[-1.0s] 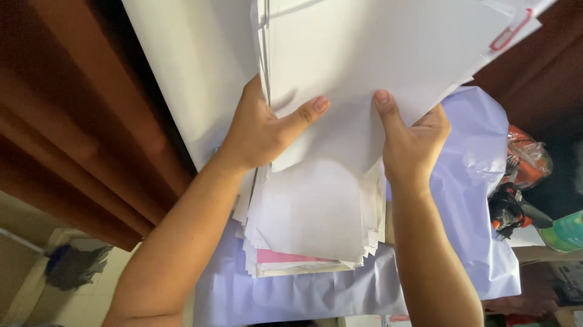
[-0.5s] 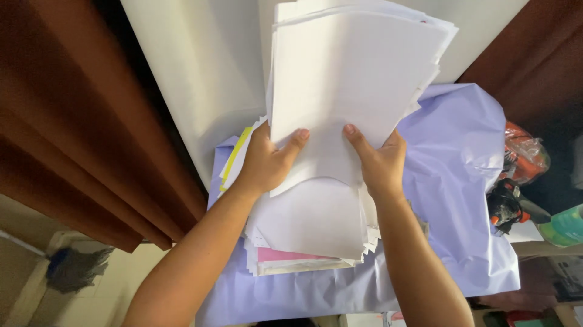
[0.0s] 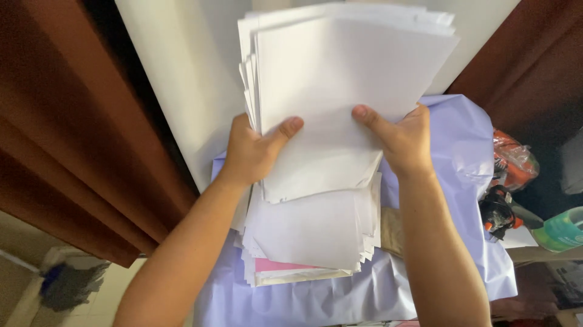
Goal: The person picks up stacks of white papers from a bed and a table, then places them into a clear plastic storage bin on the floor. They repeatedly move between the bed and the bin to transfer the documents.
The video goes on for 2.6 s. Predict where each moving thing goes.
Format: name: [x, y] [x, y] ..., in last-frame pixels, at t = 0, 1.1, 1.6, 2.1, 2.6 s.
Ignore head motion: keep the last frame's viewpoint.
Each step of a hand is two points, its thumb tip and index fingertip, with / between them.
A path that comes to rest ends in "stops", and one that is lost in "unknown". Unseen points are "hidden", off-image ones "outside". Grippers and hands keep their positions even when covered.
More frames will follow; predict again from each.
stack of white papers: [332, 98] [326, 94] [342, 100] [338, 113] [437, 294]
left hand: [300, 121]/[298, 111] [292, 133]/[290, 115] [299, 157]/[298, 145] [294, 163]/[294, 151] [383, 316]/[386, 301]
right hand: [357, 109]/[366, 94] [351, 120]/[360, 113] [338, 144]/[345, 138] [344, 172]/[350, 164] outside

